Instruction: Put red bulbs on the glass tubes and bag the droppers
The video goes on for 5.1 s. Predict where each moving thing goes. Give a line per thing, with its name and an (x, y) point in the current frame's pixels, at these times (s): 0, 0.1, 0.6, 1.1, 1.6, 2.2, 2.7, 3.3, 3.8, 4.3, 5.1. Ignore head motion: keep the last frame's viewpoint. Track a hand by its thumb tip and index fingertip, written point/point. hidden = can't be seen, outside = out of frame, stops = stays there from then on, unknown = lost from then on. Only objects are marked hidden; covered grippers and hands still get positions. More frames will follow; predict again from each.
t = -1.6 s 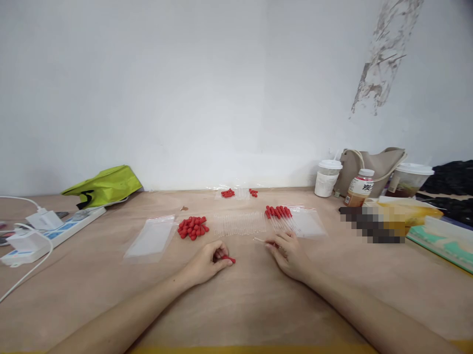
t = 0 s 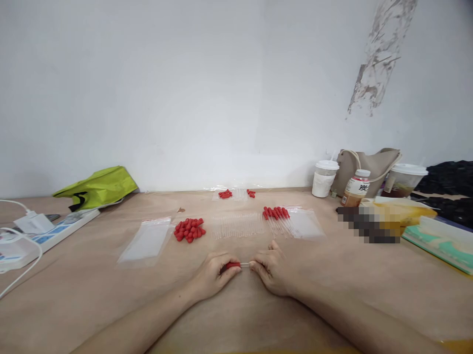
red rubber bulb: (233, 265) (232, 262) (272, 205) (283, 210) hidden hidden hidden hidden hidden hidden hidden
clear glass tube: (245, 265) (244, 263) (281, 218) hidden hidden hidden hidden hidden hidden hidden hidden
red rubber bulb: hidden hidden hidden hidden hidden hidden hidden hidden (201, 220) (222, 252) (227, 260)
clear glass tube: hidden hidden hidden hidden hidden hidden hidden (270, 240) (274, 240) (248, 241) (243, 260)
left hand: (239, 266)/(240, 269) (238, 265)/(238, 267) (233, 265)/(236, 259) (233, 264)/(236, 259) (233, 264)/(237, 259) (233, 264)/(237, 259) (233, 264)/(237, 259) (202, 224)/(200, 220) (210, 221)/(209, 221) (227, 258)/(218, 255) (233, 263)/(236, 263)
right hand: (253, 262)/(256, 272) (253, 261)/(254, 270) (284, 221)/(280, 223) (282, 218)/(283, 218) (273, 219)/(274, 224) (264, 221)/(264, 218) (262, 220)/(264, 221) (275, 248)/(267, 243) (277, 247)/(273, 249) (258, 248)/(254, 249) (254, 265)/(249, 265)

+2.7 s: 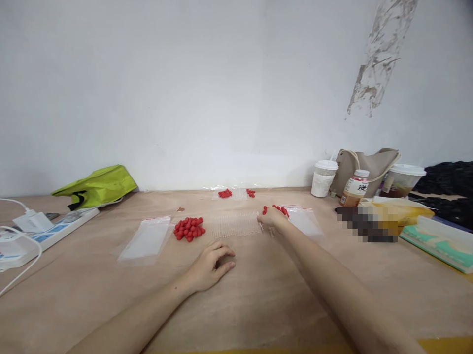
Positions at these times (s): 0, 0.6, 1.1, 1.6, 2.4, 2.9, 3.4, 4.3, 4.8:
red rubber bulb: hidden hidden (201, 220) (222, 251) (227, 259) (230, 269) (226, 271) (273, 210) hidden
clear glass tube: hidden (270, 240) (274, 240) (247, 240) (242, 260) (242, 266) (240, 270) (278, 221) hidden
left hand: (232, 263)/(236, 258) (201, 224)/(200, 220) (209, 220)/(209, 220) (226, 257)/(218, 254) (232, 262)/(235, 262) (236, 271)/(237, 275) (234, 273)/(235, 275) (226, 264)/(231, 261) (225, 265)/(231, 260)
right hand: (261, 220)/(264, 220) (275, 247)/(266, 242) (276, 246)/(273, 248) (258, 247)/(253, 248) (253, 264)/(249, 265) (253, 264)/(245, 266) (248, 268)/(250, 276) (278, 226)/(277, 230) (274, 217)/(277, 223)

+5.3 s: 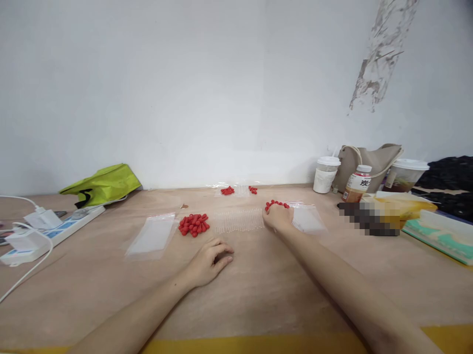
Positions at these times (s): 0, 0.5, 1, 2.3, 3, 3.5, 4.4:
red rubber bulb: hidden hidden hidden (227, 244) (228, 240) (234, 244) (238, 252)
clear glass tube: hidden hidden (278, 230) (269, 232) (250, 233) (247, 242) (248, 251)
left hand: (231, 257)/(236, 254) (231, 258)/(236, 256) (200, 222)/(196, 222) (222, 246)/(224, 245) (230, 242)/(231, 244) (236, 246)/(237, 247) (243, 255)/(242, 261)
right hand: (268, 212)/(269, 218) (265, 216)/(265, 218) (281, 238)/(275, 233) (280, 237)/(274, 237) (261, 238)/(256, 240) (259, 244)/(252, 246) (257, 249)/(254, 254)

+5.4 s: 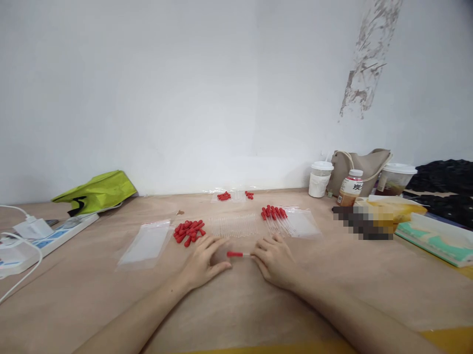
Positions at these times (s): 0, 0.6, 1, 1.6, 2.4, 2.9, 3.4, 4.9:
red rubber bulb: (234, 255) (282, 211) hidden hidden hidden hidden hidden hidden
clear glass tube: (248, 256) (287, 218) hidden hidden hidden hidden hidden hidden
red rubber bulb: hidden hidden hidden (209, 238) (234, 251) (235, 250) (237, 259) (234, 265)
clear glass tube: hidden hidden hidden hidden (257, 232) (248, 251) (248, 258) (246, 264)
left hand: (229, 261)/(230, 245) (218, 247)/(210, 248) (215, 245)/(211, 248) (210, 241)/(208, 243) (235, 253)/(239, 254) (237, 252)/(241, 255) (239, 259)/(243, 262) (241, 267)/(241, 270)
right hand: (256, 254)/(255, 257) (283, 216)/(286, 223) (279, 217)/(282, 223) (258, 221)/(260, 222) (265, 235)/(260, 234) (260, 253)/(254, 254) (257, 257)/(251, 258) (254, 263)/(253, 269)

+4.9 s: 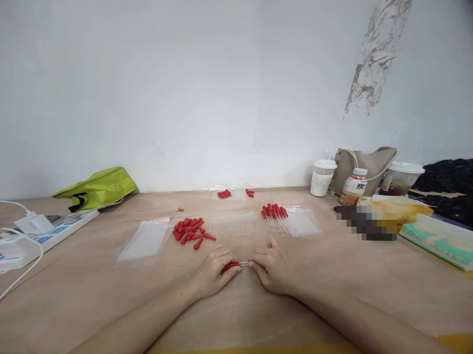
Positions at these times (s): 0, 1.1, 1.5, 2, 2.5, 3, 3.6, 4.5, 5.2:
red rubber bulb: (232, 265) (283, 211) hidden hidden hidden hidden hidden hidden hidden
clear glass tube: (245, 264) (288, 218) hidden hidden hidden hidden hidden hidden hidden
red rubber bulb: (198, 244) (198, 244) (198, 244) (197, 241) (218, 245) (227, 253) (228, 261) (227, 264) (233, 260)
clear glass tube: hidden hidden hidden hidden (253, 216) (245, 249) (243, 260) stops
left hand: (240, 266)/(240, 269) (228, 257)/(230, 257) (226, 256)/(229, 255) (201, 242)/(200, 242) (219, 246)/(224, 248) (234, 257)/(232, 257) (234, 263)/(235, 266) (235, 265)/(234, 269) (232, 261)/(238, 259)
right hand: (253, 262)/(252, 268) (283, 215)/(287, 222) (276, 215)/(276, 220) (258, 220)/(258, 218) (258, 224)/(256, 225) (254, 252)/(251, 257) (254, 257)/(251, 263) (248, 261)/(252, 269) (251, 263)/(252, 267)

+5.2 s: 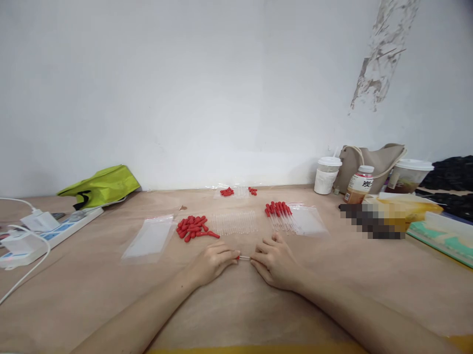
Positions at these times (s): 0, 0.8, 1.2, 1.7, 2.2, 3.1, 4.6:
red rubber bulb: (214, 234) (214, 234) (214, 234) (213, 235) (218, 234) (235, 249) (232, 253)
clear glass tube: hidden hidden hidden hidden (258, 206) (248, 249) (245, 252)
left hand: (236, 259)/(242, 257) (233, 253)/(237, 254) (233, 253)/(237, 254) (211, 233)/(213, 229) (218, 236)/(221, 236) (239, 252)/(241, 255) (238, 257)/(239, 254)
right hand: (255, 261)/(256, 265) (265, 215)/(269, 224) (263, 217)/(265, 221) (258, 221)/(259, 217) (260, 213)/(261, 217) (260, 254)/(253, 255) (253, 250)/(253, 260)

